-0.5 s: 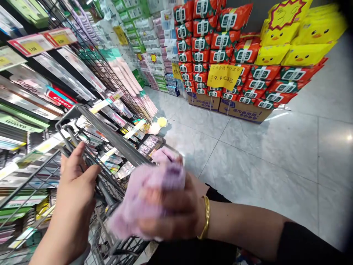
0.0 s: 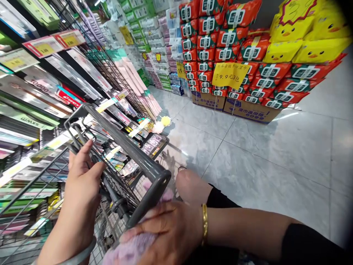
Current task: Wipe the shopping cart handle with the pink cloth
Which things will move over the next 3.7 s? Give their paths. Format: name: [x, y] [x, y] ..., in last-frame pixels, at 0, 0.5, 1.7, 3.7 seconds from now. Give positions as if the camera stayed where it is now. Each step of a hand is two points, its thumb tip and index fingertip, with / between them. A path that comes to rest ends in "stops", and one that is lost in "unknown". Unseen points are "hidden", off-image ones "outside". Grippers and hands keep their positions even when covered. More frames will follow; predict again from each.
pink cloth: [132, 247] [130, 241] [140, 263] outside
right hand: outside [139, 260]/outside outside [88, 255]/[113, 218]

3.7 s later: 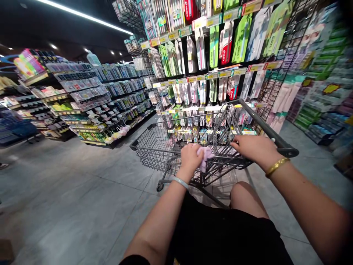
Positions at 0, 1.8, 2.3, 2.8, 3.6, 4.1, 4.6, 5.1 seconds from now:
pink cloth: [205, 156] [182, 159] [171, 155] [193, 162] [216, 165] [236, 173] [233, 169] [230, 167]
left hand: [204, 152]/[203, 150] [182, 149]/[182, 151] [172, 146]/[172, 150] [194, 152]/[192, 155] [221, 160]/[216, 159] [231, 173]/[239, 164] [234, 167]/[230, 160] [227, 170]/[229, 160]

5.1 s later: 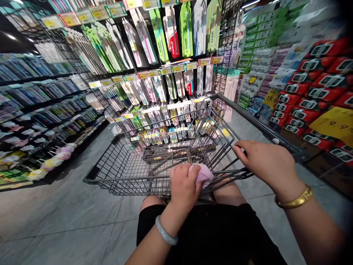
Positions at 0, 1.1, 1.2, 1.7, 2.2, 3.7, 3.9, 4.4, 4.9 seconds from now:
pink cloth: [202, 174] [215, 129] [209, 131] [203, 125] [205, 124] [214, 128] [207, 136] [209, 138] [214, 143]
left hand: [201, 179]/[200, 167] [214, 125]/[212, 122] [210, 127]/[209, 126] [205, 123]/[203, 124] [208, 120]/[206, 120] [218, 132]/[213, 122] [210, 141]/[208, 133] [209, 143]/[211, 138] [213, 148]/[217, 142]
right hand: [237, 148]/[240, 147] [271, 139]/[263, 134] [278, 138]/[265, 135] [284, 137]/[272, 135] stops

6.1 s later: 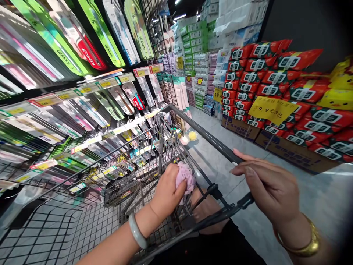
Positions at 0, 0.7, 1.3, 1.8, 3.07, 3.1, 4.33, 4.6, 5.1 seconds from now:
pink cloth: [185, 179] [197, 192] [187, 220] [184, 221] [194, 229] [201, 235] [178, 226] [172, 255] outside
left hand: [183, 180]/[183, 178] [195, 190]/[196, 190] [188, 225]/[189, 221] [184, 215]/[182, 211] [205, 239]/[199, 229] [205, 235]/[199, 225] [175, 223]/[175, 213] [171, 261]/[170, 245] outside/[160, 220]
right hand: [245, 173]/[235, 176] [248, 171]/[237, 176] [204, 209]/[211, 211] [206, 211]/[213, 214] [204, 207]/[210, 212] [204, 207]/[210, 212] [202, 211]/[210, 213] [201, 208]/[210, 211] outside/[146, 254]

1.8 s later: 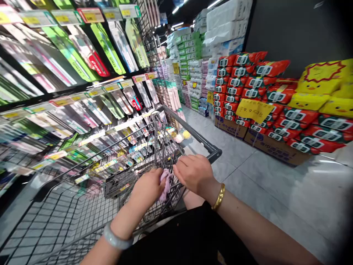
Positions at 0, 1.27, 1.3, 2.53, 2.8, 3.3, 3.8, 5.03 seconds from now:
pink cloth: [165, 184] [171, 186] [175, 189] [161, 186] [155, 200] [150, 198] [144, 203] hidden
left hand: [165, 180]/[165, 179] [177, 191]/[175, 187] [178, 189]/[175, 185] [159, 184]/[159, 178] [155, 204]/[154, 195] [118, 196]/[147, 176] [134, 203]/[135, 211] [145, 208]/[135, 216]
right hand: [174, 167]/[180, 171] [174, 167]/[179, 171] [174, 167]/[179, 171] [173, 169]/[180, 172] [173, 169]/[180, 172] [147, 219]/[138, 190] [144, 216]/[132, 213] unknown

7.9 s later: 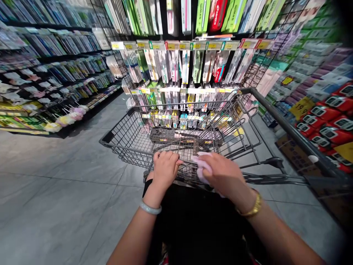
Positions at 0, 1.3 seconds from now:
pink cloth: [202, 166] [201, 182]
left hand: [182, 161]/[178, 162] [211, 185]/[198, 152]
right hand: [204, 168]/[200, 160] [195, 152]/[189, 149]

